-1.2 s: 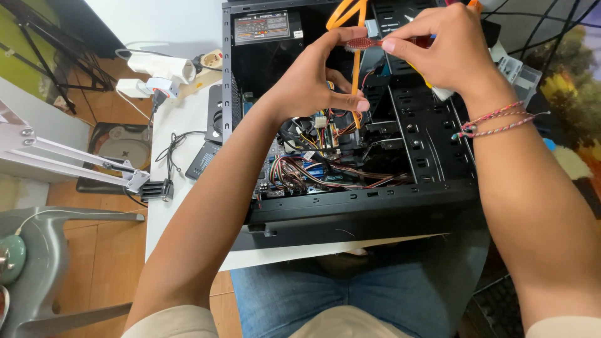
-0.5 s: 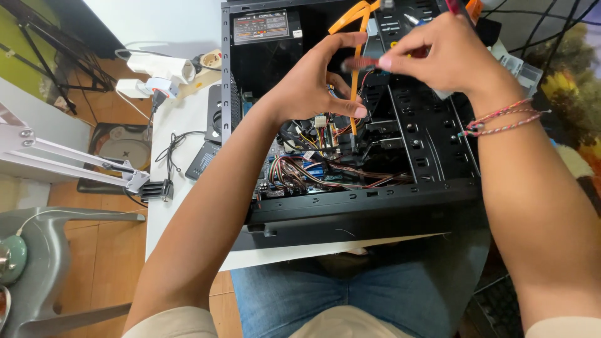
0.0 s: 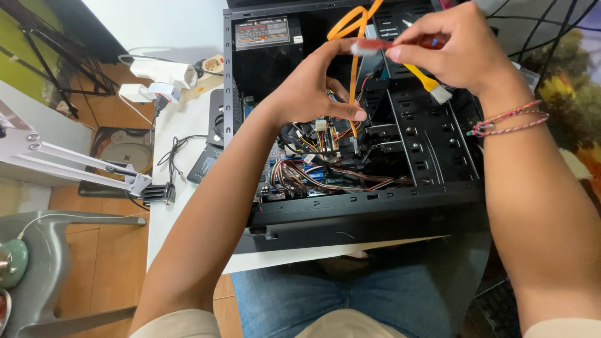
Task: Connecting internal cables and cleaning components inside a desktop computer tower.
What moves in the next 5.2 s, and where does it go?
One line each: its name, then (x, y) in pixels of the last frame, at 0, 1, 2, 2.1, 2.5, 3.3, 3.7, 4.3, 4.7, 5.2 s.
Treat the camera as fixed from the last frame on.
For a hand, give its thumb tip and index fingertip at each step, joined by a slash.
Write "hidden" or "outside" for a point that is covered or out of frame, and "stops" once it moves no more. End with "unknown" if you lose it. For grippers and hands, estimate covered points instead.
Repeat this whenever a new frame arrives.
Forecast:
orange SATA cable: (355, 68) (384, 87) (372, 81) (372, 81) (356, 68) (347, 72) (336, 72) (343, 67) (345, 78) (345, 79)
red toothbrush: (423, 42) (450, 14) (443, 52) (439, 55) (428, 36) (411, 39) (439, 3) (404, 64) (405, 62) (409, 59)
left hand: (362, 116)/(365, 43) (347, 121)/(358, 112) (362, 107)/(364, 86) (365, 101)/(369, 88) (342, 77)/(345, 86) (343, 117)/(360, 40) (340, 102)/(338, 28) (345, 108)/(350, 28) (350, 110)/(354, 31) (351, 111)/(358, 32)
right hand: (395, 55)/(399, 49) (425, 1)/(416, 39) outside/(424, 33) outside/(417, 33) (389, 31)/(389, 37) (405, 22)/(381, 20) (434, 10)/(431, 24) (375, 76)/(383, 68) (378, 73)/(383, 72) (382, 71)/(386, 67)

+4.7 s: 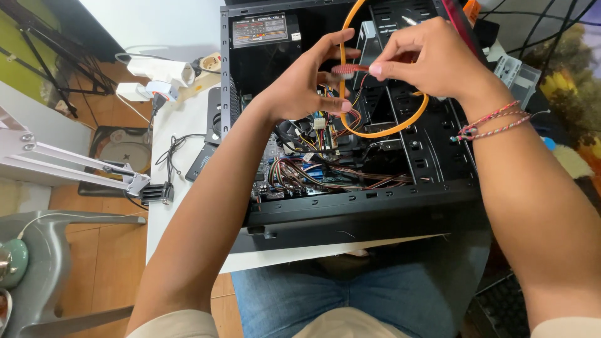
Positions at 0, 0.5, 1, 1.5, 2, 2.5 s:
orange SATA cable: (343, 77) (343, 77) (344, 78) (346, 73) (347, 81) (355, 88)
red toothbrush: (404, 60) (407, 57) (409, 54) (411, 49) (410, 61) (419, 14)
left hand: (348, 109)/(352, 29) (350, 110)/(356, 30) (351, 112)/(359, 34) (353, 107)/(358, 31) (352, 112)/(360, 40) (350, 130)/(373, 66)
right hand: (376, 72)/(382, 70) (380, 70)/(384, 65) (379, 65)/(386, 61) (381, 58)/(388, 56) (384, 72)/(388, 66) (396, 22)/(393, 27)

